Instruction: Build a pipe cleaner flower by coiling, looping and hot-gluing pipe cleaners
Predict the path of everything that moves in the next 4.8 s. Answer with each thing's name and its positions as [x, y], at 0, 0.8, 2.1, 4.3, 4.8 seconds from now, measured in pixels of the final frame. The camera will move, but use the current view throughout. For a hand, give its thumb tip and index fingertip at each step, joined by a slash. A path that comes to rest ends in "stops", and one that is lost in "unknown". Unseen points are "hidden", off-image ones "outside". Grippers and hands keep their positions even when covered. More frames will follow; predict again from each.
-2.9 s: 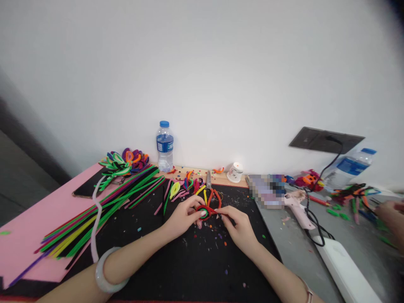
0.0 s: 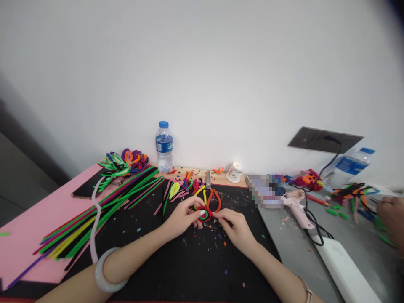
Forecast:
pink hot glue gun: [295, 206] [295, 206] [295, 206] [295, 200] [293, 195]
right hand: [220, 217]/[212, 218] [222, 216]/[214, 216] [227, 207]/[230, 213] [290, 208]/[295, 205] [288, 201]/[295, 201]

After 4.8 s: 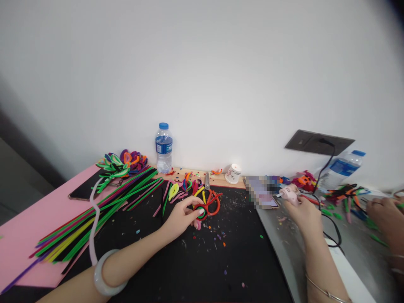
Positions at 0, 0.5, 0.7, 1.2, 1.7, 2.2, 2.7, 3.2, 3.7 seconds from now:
pink hot glue gun: [290, 196] [286, 189] [289, 188] [291, 187] [281, 194] [241, 211] [235, 212] stops
keys with blue fob: [273, 187] [272, 189] [273, 188] [265, 192] [228, 192] stops
right hand: [285, 202]/[292, 201] [280, 196]/[284, 192] [282, 196]/[284, 194] [281, 196]/[279, 189] [271, 198]/[265, 195] [239, 216]/[235, 217] [231, 218]/[231, 221] stops

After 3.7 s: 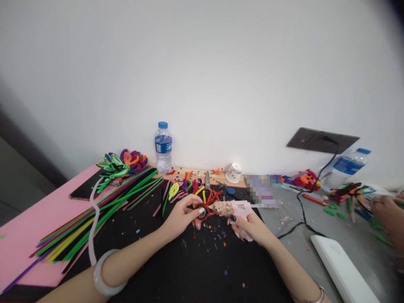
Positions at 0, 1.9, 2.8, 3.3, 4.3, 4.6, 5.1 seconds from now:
pink hot glue gun: [235, 211] [261, 190] [284, 200] [299, 207] stops
left hand: [204, 209]/[201, 205] [201, 205]/[198, 201] [203, 207]/[200, 203] [207, 217]/[206, 212] [204, 210]/[202, 206] stops
right hand: [231, 217]/[232, 223] [256, 198]/[257, 200] unknown

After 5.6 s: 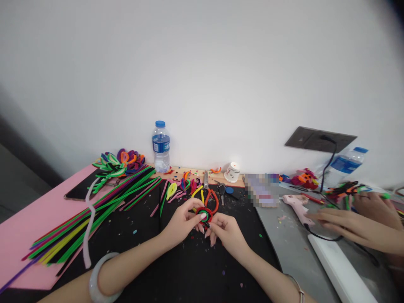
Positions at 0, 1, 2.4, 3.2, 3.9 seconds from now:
left hand: [206, 215]/[204, 209] [206, 215]/[204, 210] [204, 212]/[205, 202] [205, 221]/[210, 211] [205, 222]/[210, 218]
right hand: [208, 223]/[211, 231] [207, 222]/[213, 224] [214, 217]/[219, 219] [211, 225]/[215, 226] [210, 227]/[214, 228]

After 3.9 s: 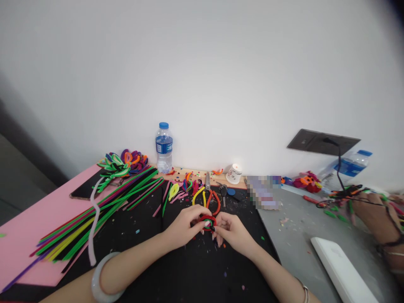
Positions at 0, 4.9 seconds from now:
red and green pipe cleaner coil: [208, 223] [200, 208]
left hand: [206, 223]/[212, 219] [201, 215]/[202, 205]
right hand: [212, 228]/[216, 229] [205, 212]/[209, 210]

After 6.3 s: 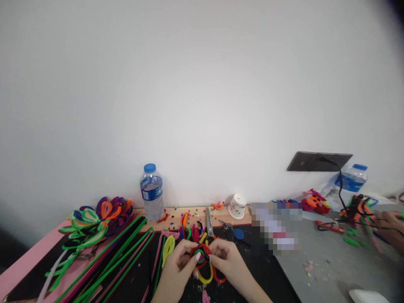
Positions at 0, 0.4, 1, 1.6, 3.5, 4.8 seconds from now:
red and green pipe cleaner coil: [200, 256] [200, 256] [200, 257] [201, 257] [193, 248] [196, 250]
pink hot glue gun: hidden hidden [325, 251] [325, 251] hidden [229, 250]
left hand: [201, 253]/[199, 251] [201, 252]/[198, 252] [201, 254]/[200, 246] [201, 254]/[199, 247] [193, 243]/[189, 240] [195, 245]/[193, 241]
right hand: [204, 257]/[209, 259] [204, 254]/[208, 258] [208, 246]/[201, 251] [208, 246]/[201, 250] unknown

